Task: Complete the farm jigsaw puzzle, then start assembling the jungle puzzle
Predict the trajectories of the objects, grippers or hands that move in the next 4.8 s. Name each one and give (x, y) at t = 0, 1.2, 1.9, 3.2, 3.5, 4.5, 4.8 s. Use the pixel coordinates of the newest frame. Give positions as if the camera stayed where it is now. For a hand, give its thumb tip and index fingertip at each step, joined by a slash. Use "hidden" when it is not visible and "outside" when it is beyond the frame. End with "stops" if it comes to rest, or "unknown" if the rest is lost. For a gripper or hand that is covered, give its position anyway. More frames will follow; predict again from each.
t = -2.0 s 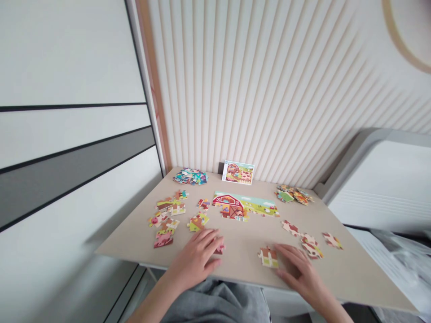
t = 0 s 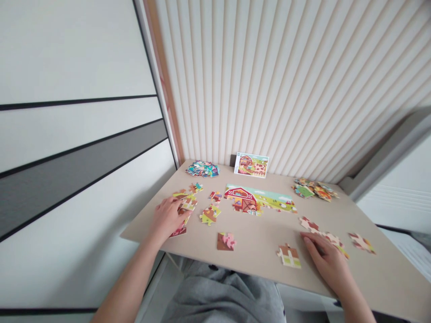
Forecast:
fence and grass puzzle piece: (183, 217) (183, 217) (189, 218) (262, 246) (259, 245) (272, 251) (275, 252)
left hand: (189, 211)/(184, 204) (180, 223)/(181, 208) (186, 224)/(190, 211) (258, 256)/(265, 241) (254, 253)/(260, 239) (268, 260)/(273, 246) (271, 262)/(276, 247)
right hand: (307, 242)/(302, 236) (305, 243)/(301, 237) (304, 243)/(300, 237) (296, 266)/(289, 245) (295, 265)/(288, 245) (298, 266)/(291, 246) (297, 266)/(287, 255)

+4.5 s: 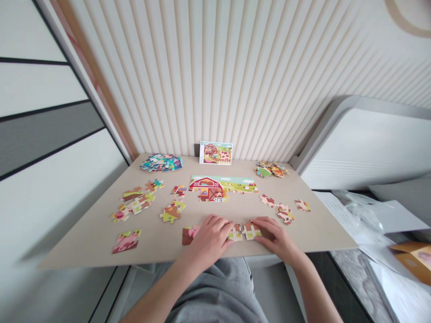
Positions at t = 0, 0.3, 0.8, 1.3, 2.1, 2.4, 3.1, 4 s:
fence and grass puzzle piece: (235, 232) (238, 232) (239, 232) (239, 232) (150, 221) stops
white fence edge puzzle piece: (139, 205) (139, 205) (139, 205) (139, 205) (139, 205) (138, 205) (211, 217) (239, 224)
left hand: (233, 241)/(237, 227) (236, 242)/(240, 227) (236, 241)/(241, 227) (236, 241)/(240, 226) (147, 227)/(150, 213) (141, 210)/(140, 198) (215, 224)/(212, 207) (237, 231)/(237, 219)
right hand: (258, 238)/(252, 222) (257, 238)/(250, 231) (260, 238)/(251, 237) (253, 241)/(243, 237) (254, 234)/(247, 225) (253, 234)/(247, 226) (254, 234)/(248, 226) (256, 233)/(252, 217)

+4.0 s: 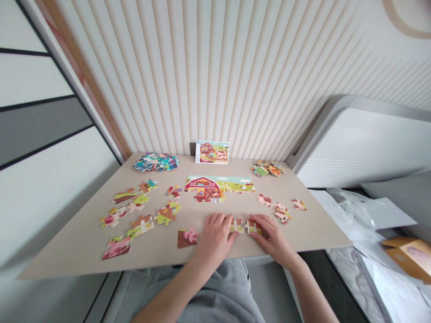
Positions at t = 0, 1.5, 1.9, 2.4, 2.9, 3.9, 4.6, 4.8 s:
left hand: (234, 232)/(234, 220) (232, 234)/(240, 227) (233, 235)/(240, 230) (198, 245)/(205, 236) (187, 249)/(198, 234) (184, 252)/(193, 240) stops
right hand: (253, 233)/(250, 217) (255, 234)/(243, 226) (257, 238)/(249, 230) (257, 239)/(250, 233) (255, 240)/(249, 234) (255, 240)/(247, 232) (277, 214)/(280, 205) (281, 216)/(282, 208)

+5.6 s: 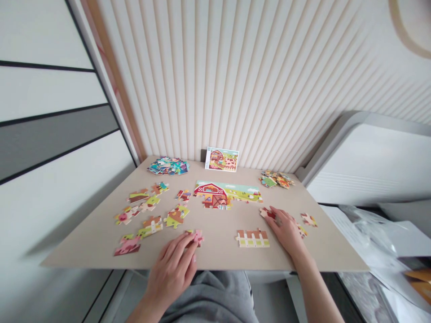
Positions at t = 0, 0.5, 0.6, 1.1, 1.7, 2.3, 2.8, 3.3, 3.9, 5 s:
brown-spotted cow body puzzle piece: (267, 214) (242, 208) (241, 209) (241, 209) (242, 212) stops
right hand: (268, 217)/(269, 208) (246, 211)/(242, 202) (248, 210)/(243, 203) (247, 215)/(243, 207) (250, 217)/(245, 210) (251, 217)/(245, 210) (251, 217)/(245, 211) (251, 218)/(245, 213) stops

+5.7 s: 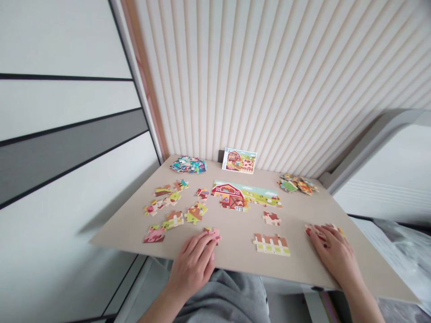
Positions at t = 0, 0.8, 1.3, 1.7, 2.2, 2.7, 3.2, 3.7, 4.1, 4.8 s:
brown-spotted cow body puzzle piece: (271, 218) (271, 218) (271, 218) (271, 218) (264, 210) (259, 210) (264, 212) (278, 217) (269, 211) (266, 210)
pink cow face puzzle piece: (152, 209) (152, 208) (149, 201) (233, 208) (254, 205) (246, 205) (248, 206) (254, 207) stops
left hand: (209, 252)/(219, 240) (156, 211)/(154, 198) (153, 202)/(152, 191) (230, 213)/(237, 199) (253, 212)/(257, 196) (241, 212)/(246, 210) (244, 222)/(250, 215) (252, 220)/(261, 211) (252, 220)/(257, 215) (254, 228)/(258, 222)
right hand: (313, 235)/(315, 228) (311, 236)/(314, 227) (311, 235)/(309, 225) (283, 231)/(274, 221) (257, 201)/(252, 199) (255, 212)/(252, 205) (255, 213)/(251, 209) (279, 222)/(277, 211) (274, 216)/(270, 206) (268, 215)/(262, 211)

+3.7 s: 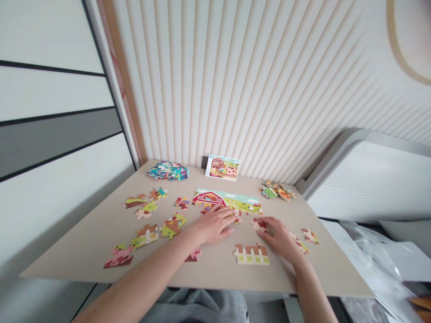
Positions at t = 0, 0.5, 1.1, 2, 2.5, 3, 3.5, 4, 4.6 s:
brown-spotted cow body puzzle piece: (259, 224) (251, 219) stops
left hand: (233, 230)/(242, 220) (234, 230)/(239, 224) (236, 239)/(240, 231) (194, 216)/(200, 212) (170, 248)/(177, 244) (169, 247)/(175, 243) (173, 211)/(181, 202) (181, 207)/(186, 196) (179, 214)/(183, 202)
right hand: (260, 230)/(258, 218) (255, 224)/(251, 214) (250, 223)/(244, 219) (275, 218)/(270, 218) (266, 222)/(264, 223) (266, 224)/(262, 224) stops

